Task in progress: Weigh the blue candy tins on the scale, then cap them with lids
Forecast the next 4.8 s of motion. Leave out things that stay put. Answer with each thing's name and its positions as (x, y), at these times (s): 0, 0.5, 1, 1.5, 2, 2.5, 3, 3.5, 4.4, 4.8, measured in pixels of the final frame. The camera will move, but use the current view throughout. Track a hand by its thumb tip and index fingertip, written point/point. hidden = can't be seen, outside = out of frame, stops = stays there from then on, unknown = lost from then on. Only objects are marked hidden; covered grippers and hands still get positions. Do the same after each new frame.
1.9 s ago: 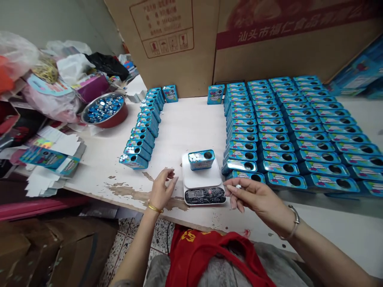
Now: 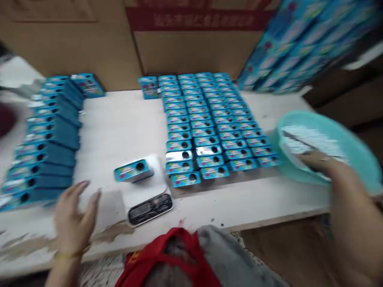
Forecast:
blue candy tin: (133, 171) (133, 171) (133, 171) (133, 171) (133, 171) (133, 171) (133, 171) (133, 171) (135, 177) (133, 184)
handful of white candies: hidden hidden (207, 151) (185, 162) (166, 172) hidden hidden hidden (165, 225) (150, 202)
left hand: (101, 195)/(93, 179) (109, 210)/(109, 201) (117, 211)/(115, 202) (115, 212)/(115, 203) (116, 212)/(116, 204) (116, 212)/(116, 205) (114, 211)/(115, 204) (114, 211)/(114, 204) (137, 190)/(129, 171) (124, 195)/(133, 185)

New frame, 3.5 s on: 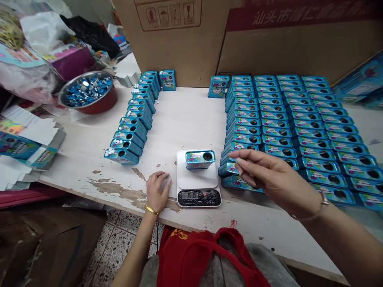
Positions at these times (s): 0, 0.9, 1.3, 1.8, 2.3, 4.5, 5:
blue candy tin: (200, 159) (199, 157) (199, 162) (197, 159) (193, 159) (215, 89) (215, 89)
handful of white candies: hidden (233, 207) (224, 180) (238, 170) hidden hidden hidden
left hand: (169, 181)/(169, 175) (202, 168)/(198, 150) (192, 168)/(203, 162) (197, 165)/(193, 154) (192, 169)/(184, 150) (191, 79)/(188, 74) (172, 82)/(173, 83)
right hand: (237, 160)/(228, 158) (231, 188)/(221, 196) (229, 166)/(221, 172) (237, 159)/(229, 161) (236, 203)/(232, 196) unknown

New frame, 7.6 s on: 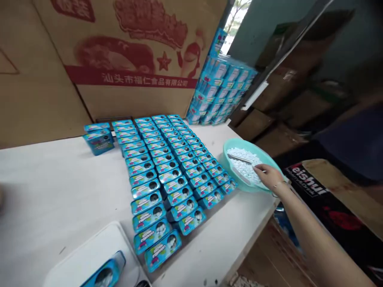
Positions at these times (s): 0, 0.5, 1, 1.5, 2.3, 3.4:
handful of white candies: hidden hidden hidden (204, 208) hidden outside

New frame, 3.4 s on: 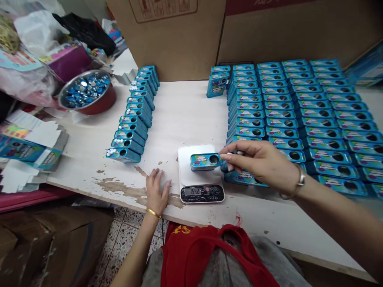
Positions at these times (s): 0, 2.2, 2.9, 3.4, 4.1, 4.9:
blue candy tin: (123, 155) (140, 157) (200, 159) stops
handful of white candies: (235, 153) hidden (284, 218) (252, 173) hidden hidden
left hand: (168, 181)/(164, 171) (144, 162)/(142, 160) (182, 157)/(176, 147) (166, 177)/(165, 172) (188, 174)/(184, 156) (206, 168)/(206, 149)
right hand: (219, 156)/(219, 158) (293, 208)/(277, 193) (278, 218)/(261, 211) (239, 176)/(235, 174) (216, 150)/(204, 146) (240, 148)/(228, 134)

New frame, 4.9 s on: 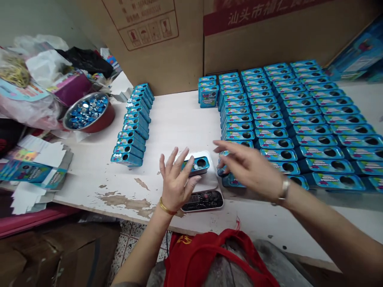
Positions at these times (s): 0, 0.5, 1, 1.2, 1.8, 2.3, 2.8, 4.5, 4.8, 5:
handful of white candies: hidden hidden hidden hidden (200, 162) (222, 184) (247, 210) hidden (249, 219) (252, 223)
left hand: (198, 176)/(197, 158) (175, 189)/(174, 171) (209, 182)/(207, 164) (194, 176)/(190, 158) (168, 197)/(167, 191) (167, 196)/(167, 189) (188, 174)/(187, 159) (135, 161)/(126, 155) (125, 168)/(125, 165) (134, 168)/(132, 168)

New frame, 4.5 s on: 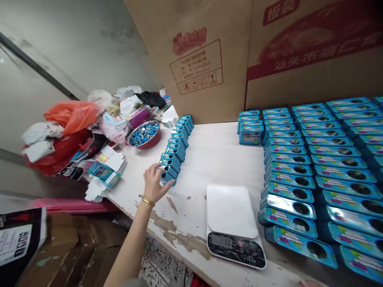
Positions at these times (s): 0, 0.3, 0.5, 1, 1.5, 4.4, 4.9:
blue candy tin: (167, 175) (166, 176) (171, 180) (242, 203) (234, 201) stops
handful of white candies: hidden outside outside outside (301, 270) hidden hidden
left hand: (175, 179)/(169, 172) (166, 182)/(166, 180) (173, 185)/(172, 185) (251, 214)/(244, 203) (194, 209)/(193, 207) (202, 223)/(202, 215) (201, 225)/(202, 216)

